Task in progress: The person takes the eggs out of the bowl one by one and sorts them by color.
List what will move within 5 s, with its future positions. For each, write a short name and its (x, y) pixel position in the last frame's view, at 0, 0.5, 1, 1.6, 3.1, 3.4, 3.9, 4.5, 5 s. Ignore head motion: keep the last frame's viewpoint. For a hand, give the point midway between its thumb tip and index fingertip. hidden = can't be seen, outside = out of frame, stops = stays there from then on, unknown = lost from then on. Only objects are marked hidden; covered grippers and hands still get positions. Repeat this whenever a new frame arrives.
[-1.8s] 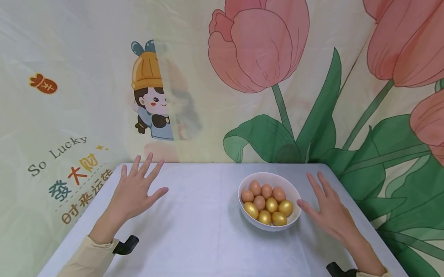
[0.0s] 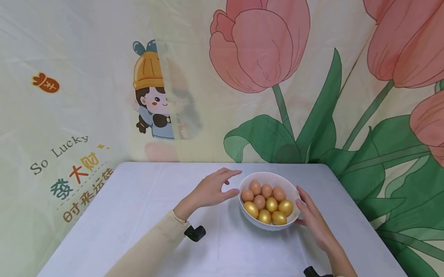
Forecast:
brown egg: (279, 194) (279, 194) (279, 194) (279, 194) (281, 195) (282, 195) (277, 187) (249, 175) (221, 181)
left hand: (239, 183) (257, 183) (269, 186) (278, 187) (283, 196) (283, 194) (279, 187) (249, 175) (221, 181)

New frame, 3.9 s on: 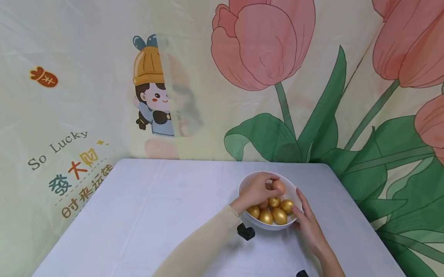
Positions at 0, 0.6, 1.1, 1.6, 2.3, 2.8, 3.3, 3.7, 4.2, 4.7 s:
brown egg: (278, 187) (250, 175) (221, 180) (214, 188) (213, 190) (214, 190) stops
left hand: (280, 186) (250, 174) (221, 180) (213, 188) (212, 190) (212, 189) (212, 187) (213, 179) (231, 172) (257, 178)

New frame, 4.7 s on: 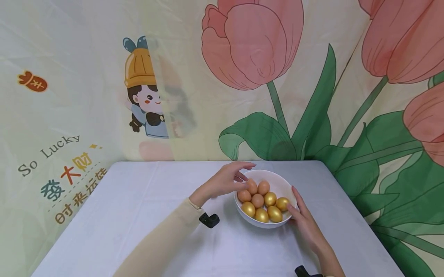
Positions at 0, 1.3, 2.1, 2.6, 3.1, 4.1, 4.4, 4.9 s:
brown egg: (264, 188) (264, 188) (269, 188) (268, 188) (269, 182) (233, 169) (216, 172) (197, 178)
left hand: (251, 177) (268, 188) (270, 189) (269, 188) (271, 182) (233, 169) (216, 170) (197, 177)

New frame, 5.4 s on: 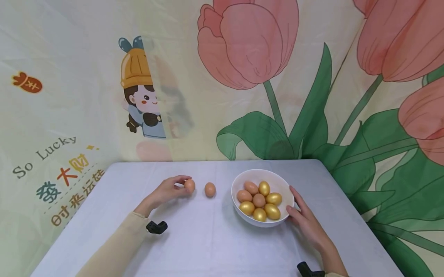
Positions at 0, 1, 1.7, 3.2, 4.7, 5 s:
brown egg: (189, 186) (197, 189) stops
left hand: (188, 185) (196, 188) (197, 188) (231, 175) (263, 196) (264, 197)

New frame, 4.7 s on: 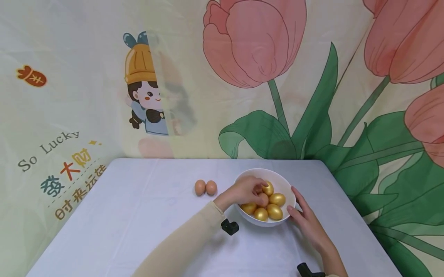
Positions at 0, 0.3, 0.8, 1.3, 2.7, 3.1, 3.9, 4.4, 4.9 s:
brown egg: (262, 199) (263, 200) (264, 201) (264, 201) (267, 194) (267, 192) (267, 190) (258, 184) (226, 173)
left hand: (265, 195) (266, 197) (265, 201) (265, 201) (269, 195) (269, 194) (269, 191) (259, 184) (226, 173)

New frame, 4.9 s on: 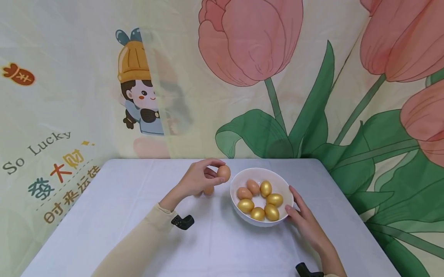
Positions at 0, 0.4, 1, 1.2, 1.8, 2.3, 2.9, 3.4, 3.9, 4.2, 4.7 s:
brown egg: (223, 173) (201, 172) (184, 177) (181, 181) (184, 188) stops
left hand: (223, 173) (201, 172) (183, 178) (180, 181) (182, 188) (183, 188) (184, 188) (183, 188) (183, 188) (183, 188) (183, 177)

